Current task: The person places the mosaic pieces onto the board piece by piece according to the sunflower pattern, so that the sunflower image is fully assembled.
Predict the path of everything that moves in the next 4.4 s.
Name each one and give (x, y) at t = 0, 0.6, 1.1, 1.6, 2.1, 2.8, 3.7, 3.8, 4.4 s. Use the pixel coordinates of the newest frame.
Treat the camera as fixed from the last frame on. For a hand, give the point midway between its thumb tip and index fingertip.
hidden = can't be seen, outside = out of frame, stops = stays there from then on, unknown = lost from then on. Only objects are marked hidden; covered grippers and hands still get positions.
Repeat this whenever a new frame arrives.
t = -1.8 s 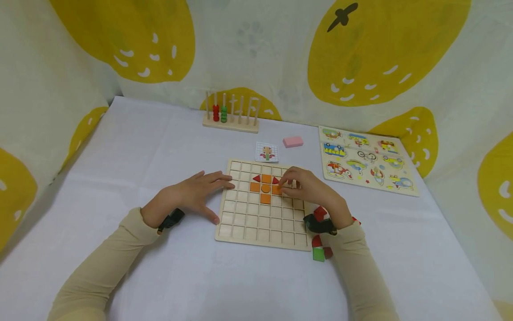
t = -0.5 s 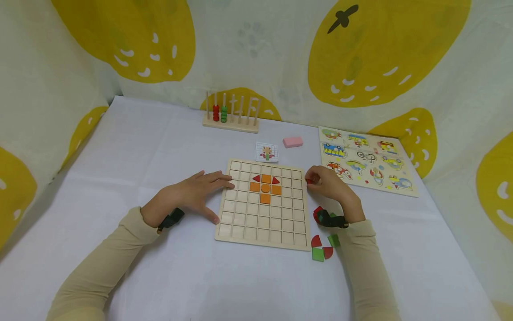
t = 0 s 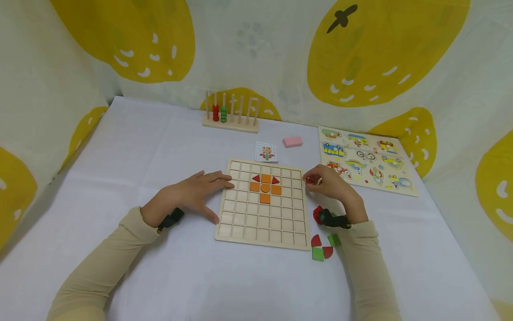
red triangle tile: (309, 180) (291, 191) (279, 201) (276, 201) stops
right hand: (311, 184) (292, 197) (280, 206) (281, 204) (279, 203) (287, 200) (328, 208) (334, 208) (349, 213)

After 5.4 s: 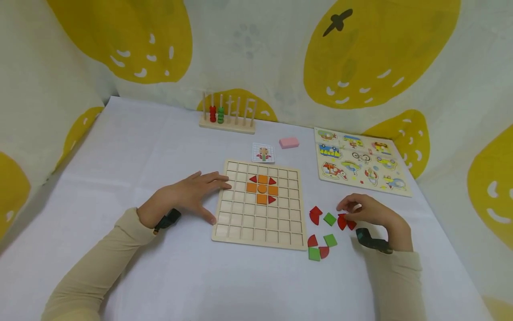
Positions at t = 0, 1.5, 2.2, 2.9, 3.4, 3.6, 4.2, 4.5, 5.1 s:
red triangle tile: (343, 216) (328, 202) (305, 198) (269, 196) (252, 198) stops
right hand: (346, 215) (332, 207) (309, 201) (273, 201) (256, 202) (253, 200) (254, 200) (262, 199) (290, 207)

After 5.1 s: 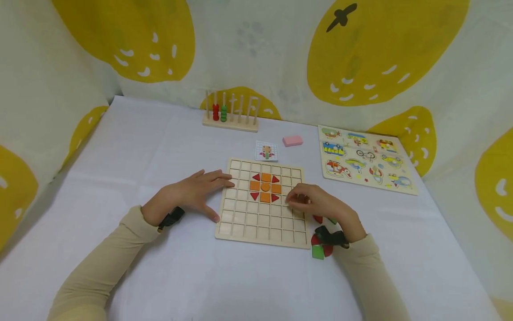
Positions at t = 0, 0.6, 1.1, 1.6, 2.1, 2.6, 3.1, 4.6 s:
green square tile: (333, 220) (334, 218) (329, 210) (324, 203) (320, 200) (311, 198) (285, 208) (264, 208)
right hand: (293, 205) (331, 213) (333, 211) (329, 205) (325, 202) (316, 201) (288, 212) (299, 203)

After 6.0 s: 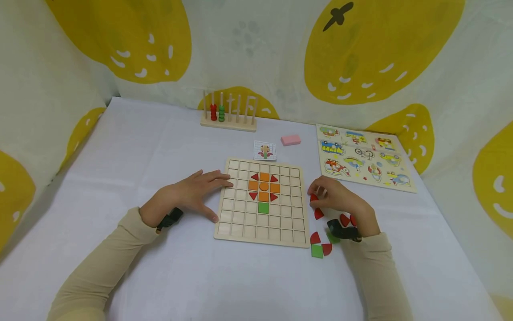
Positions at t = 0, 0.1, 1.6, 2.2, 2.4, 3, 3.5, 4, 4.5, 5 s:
red quarter-circle tile: (313, 198) (313, 196) (278, 208) stops
red quarter-circle tile: (318, 214) (318, 214) (318, 214) (318, 214) (318, 214) (318, 214) (318, 216) (316, 212) (314, 205) (312, 202)
right hand: (316, 201) (315, 200) (280, 213) (279, 215) (279, 215) (291, 209) (316, 209) (322, 213) (319, 206) (317, 205)

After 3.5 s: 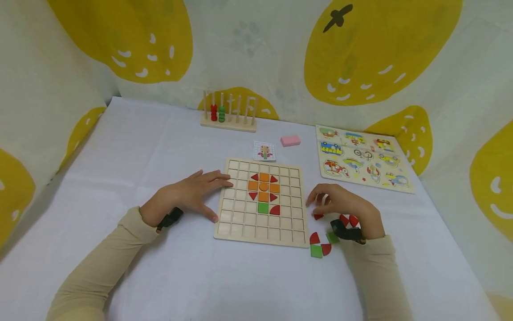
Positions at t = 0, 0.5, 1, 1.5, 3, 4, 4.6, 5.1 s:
red quarter-circle tile: (318, 216) (316, 212) (313, 205) (311, 202) (285, 211) stops
right hand: (316, 208) (322, 213) (318, 206) (317, 205) (290, 214) (283, 212) (322, 205) (343, 213)

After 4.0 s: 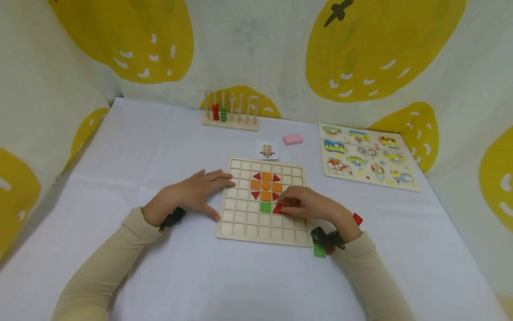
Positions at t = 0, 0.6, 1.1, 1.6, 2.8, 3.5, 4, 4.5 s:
red quarter-circle tile: (347, 219) (347, 219) (347, 219) (345, 219) (314, 206) (316, 205) (308, 203) (282, 205)
red quarter-circle tile: (358, 218) (358, 218) (357, 220) (354, 217) (322, 207) (326, 216) stops
right hand: (286, 211) (325, 204) (347, 212) (350, 216) (320, 209) (321, 208) (311, 206) (283, 210)

